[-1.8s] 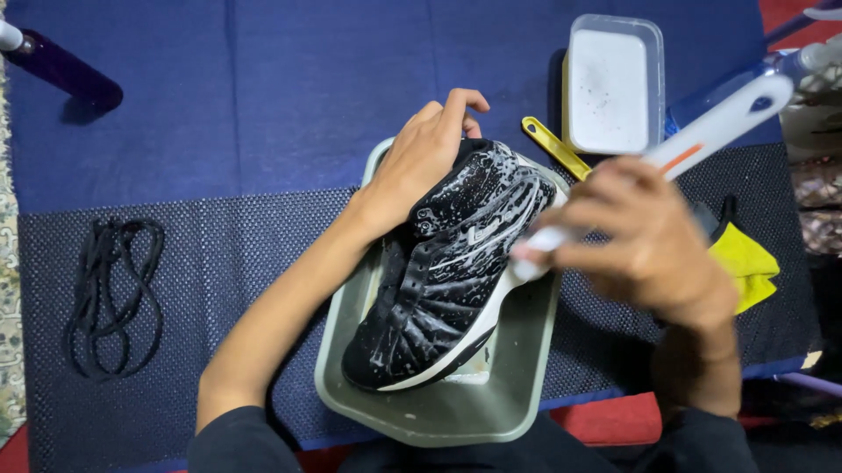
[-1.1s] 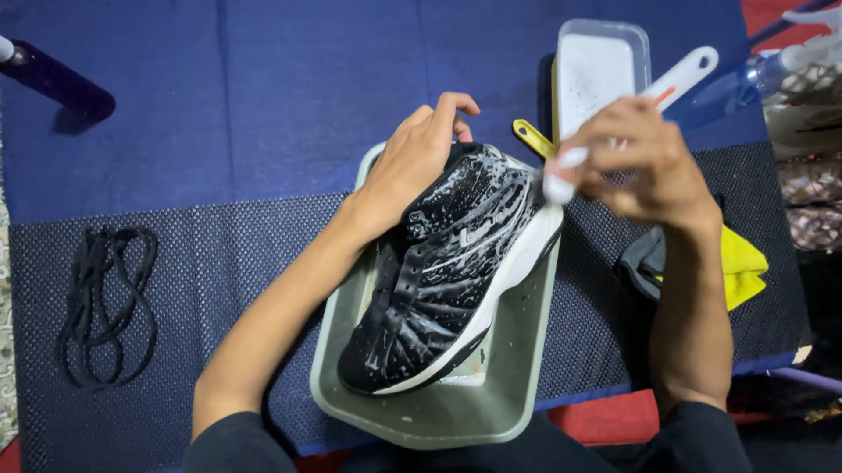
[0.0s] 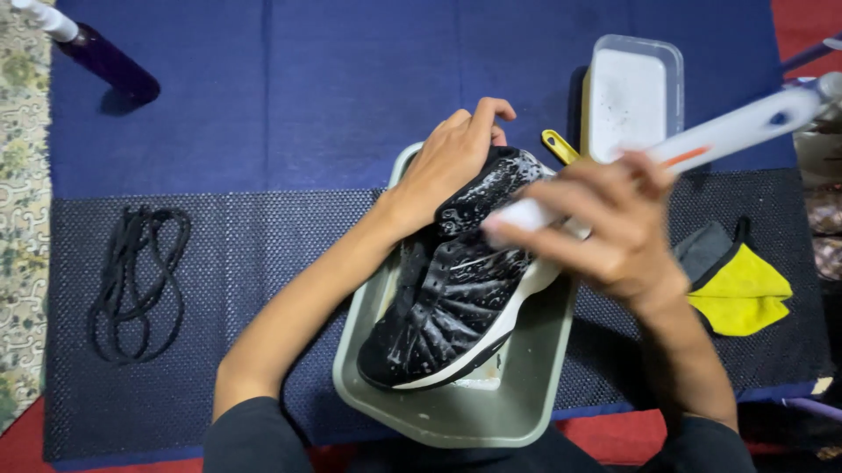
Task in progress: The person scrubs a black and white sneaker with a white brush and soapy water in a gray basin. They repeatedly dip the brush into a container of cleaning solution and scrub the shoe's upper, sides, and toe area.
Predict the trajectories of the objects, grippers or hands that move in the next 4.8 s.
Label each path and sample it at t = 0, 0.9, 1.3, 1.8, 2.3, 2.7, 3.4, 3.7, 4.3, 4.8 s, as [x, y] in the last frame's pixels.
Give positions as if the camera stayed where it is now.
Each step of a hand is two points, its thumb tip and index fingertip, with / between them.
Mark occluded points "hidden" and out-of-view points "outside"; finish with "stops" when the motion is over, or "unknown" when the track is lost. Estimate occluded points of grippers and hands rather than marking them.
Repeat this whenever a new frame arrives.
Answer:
white long-handled brush: [651, 166] [605, 149] [559, 187] [519, 213] [572, 191] [574, 211] [553, 185] [575, 199] [562, 232] [627, 212]
right hand: [510, 205]/[490, 217] [471, 209]/[441, 223] [437, 251]/[437, 246] [437, 274]/[408, 272] [441, 272]/[415, 268] [437, 261]/[431, 258] [413, 262]/[427, 261] [456, 285]/[441, 275] [435, 292]/[430, 280] [484, 281]/[477, 278]

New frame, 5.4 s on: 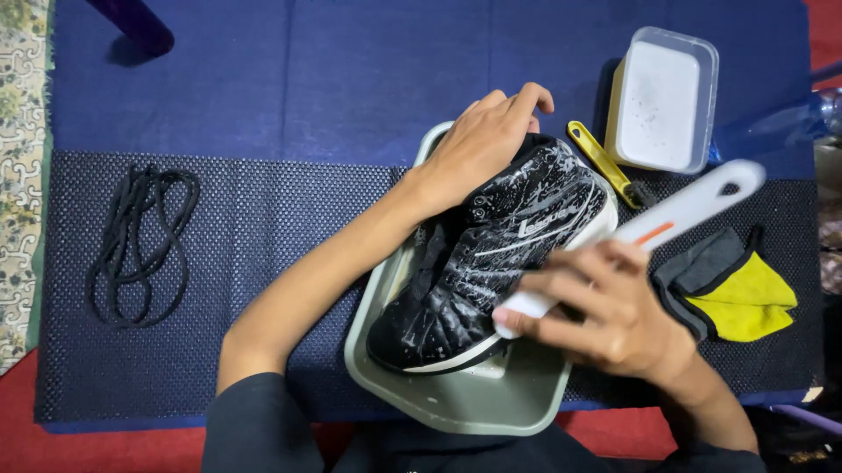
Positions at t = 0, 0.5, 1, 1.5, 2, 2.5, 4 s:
white long-handled brush: [633, 244] [677, 236] [693, 247] [629, 273] [626, 277] [723, 207] [719, 177]
right hand: [533, 317]/[500, 311] [570, 293]/[533, 274] [575, 269]/[524, 251] [510, 305]/[483, 287] [518, 299]/[476, 271] [605, 242]/[576, 238] [589, 216]/[564, 208]

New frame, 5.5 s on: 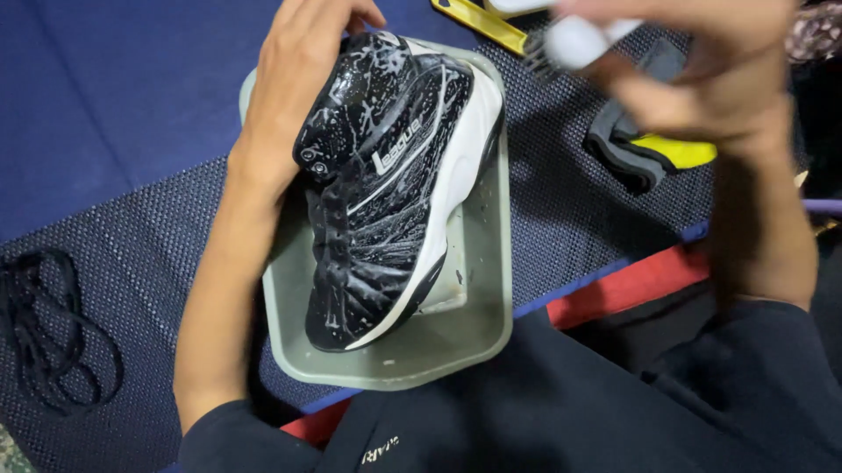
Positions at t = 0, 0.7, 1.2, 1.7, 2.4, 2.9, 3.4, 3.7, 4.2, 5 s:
white long-handled brush: [605, 29] [491, 20] outside outside outside outside outside [486, 51] [461, 86] [420, 115]
black and white sneaker: [388, 194] [374, 206] [383, 214] [392, 205] [395, 205] [394, 199] [388, 203] [382, 203] [361, 200] [359, 208]
left hand: [368, 60]/[380, 35] [353, 50]/[372, 21] [369, 39]/[381, 31] [381, 42]/[388, 11] [401, 54]/[391, 27] [398, 61]/[391, 25] [357, 79]/outside [389, 120]/outside [331, 173]/[342, 148] [302, 158]/[323, 130]
right hand: [547, 60]/[541, 41] [371, 138]/[350, 152] [429, 123]/[407, 98] [408, 88]/[390, 76] [372, 55]/[323, 81] [322, 109]/[286, 129] [346, 139]/[354, 133] [384, 160]/[362, 179] [365, 187]/[339, 207] [329, 222]/[307, 232]

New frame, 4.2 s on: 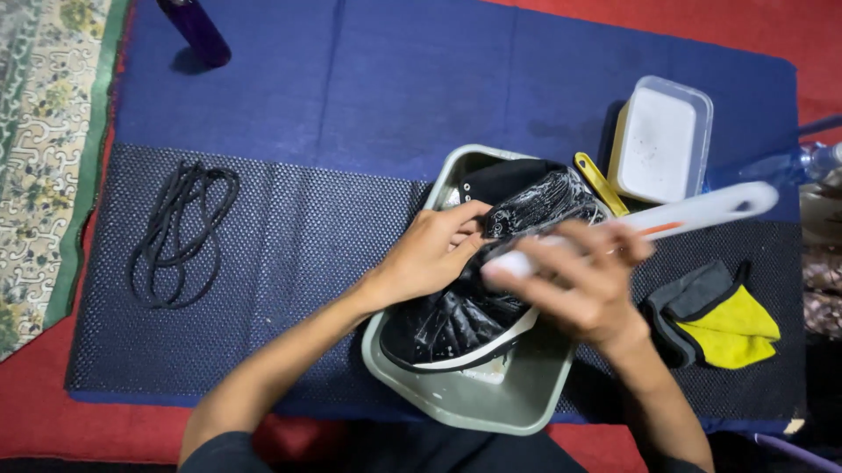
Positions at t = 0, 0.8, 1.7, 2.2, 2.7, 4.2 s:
white long-handled brush: [634, 233] [599, 235] [756, 213] outside [768, 210] [635, 226]
left hand: [484, 237]/[500, 226] [476, 218]/[495, 208] [487, 231]/[493, 227] [488, 229]/[477, 248] [490, 233]/[477, 248] [485, 228]/[472, 254]
right hand: [525, 258]/[501, 262] [485, 268]/[471, 267] [676, 191]/[686, 178] [796, 166]/[822, 150] [720, 189]/[722, 171] [511, 262]/[508, 263]

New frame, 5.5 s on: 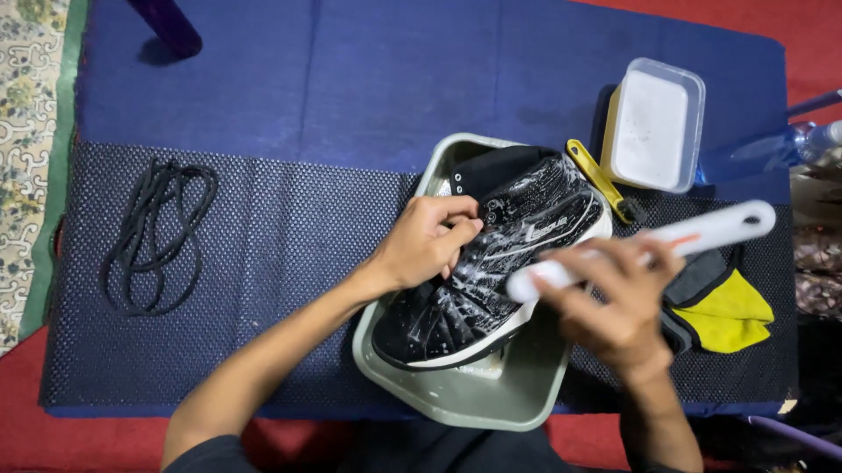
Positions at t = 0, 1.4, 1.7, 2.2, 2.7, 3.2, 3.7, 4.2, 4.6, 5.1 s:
white long-handled brush: [647, 250] [617, 245] [626, 240] [601, 247] [557, 262] [534, 275] [541, 255] [516, 269] [530, 234] [540, 288]
left hand: [473, 225]/[481, 234] [477, 223]/[471, 239] [480, 235]/[469, 240] [475, 235]/[470, 266] [482, 240]/[460, 264] [485, 239]/[449, 258] stops
right hand: [541, 288]/[528, 292] [490, 276]/[472, 270] [492, 273]/[491, 271] [466, 289]/[470, 292] [447, 307]/[434, 301] [444, 316]/[423, 306] [461, 292]/[434, 285] [440, 314]/[423, 308] [437, 313]/[417, 306] [444, 334]/[429, 330]

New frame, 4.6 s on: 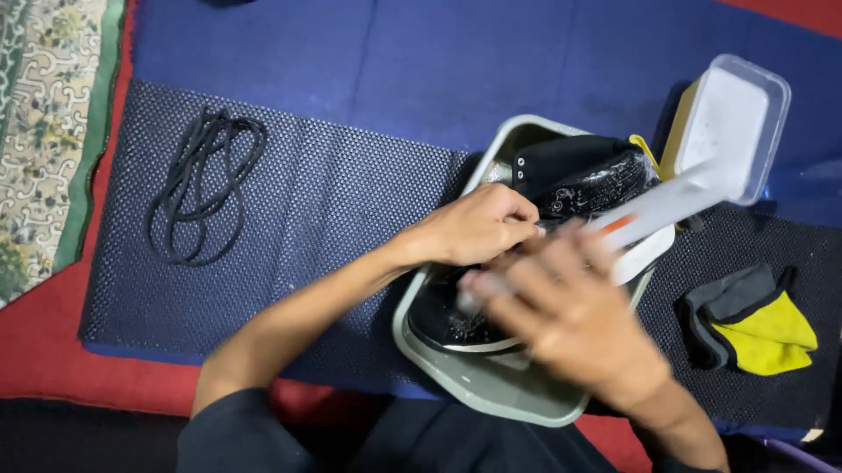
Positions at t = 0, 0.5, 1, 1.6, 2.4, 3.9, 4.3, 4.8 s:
white long-handled brush: [603, 233] [606, 291] [613, 325] [706, 281] [783, 204] [683, 131] [733, 120] [790, 120]
left hand: [542, 234]/[508, 249] [545, 232]/[507, 244] [545, 235]/[508, 246] [543, 236]/[515, 252] [531, 237]/[556, 197] [538, 236]/[581, 168] [538, 235]/[579, 168] [521, 223]/[561, 174]
right hand: [490, 302]/[469, 294] [494, 325]/[479, 319] [519, 348]/[502, 341] [593, 317]/[561, 302] [686, 223]/[672, 229] [640, 147]/[648, 117] [660, 147]/[637, 144] [664, 155]/[612, 156]

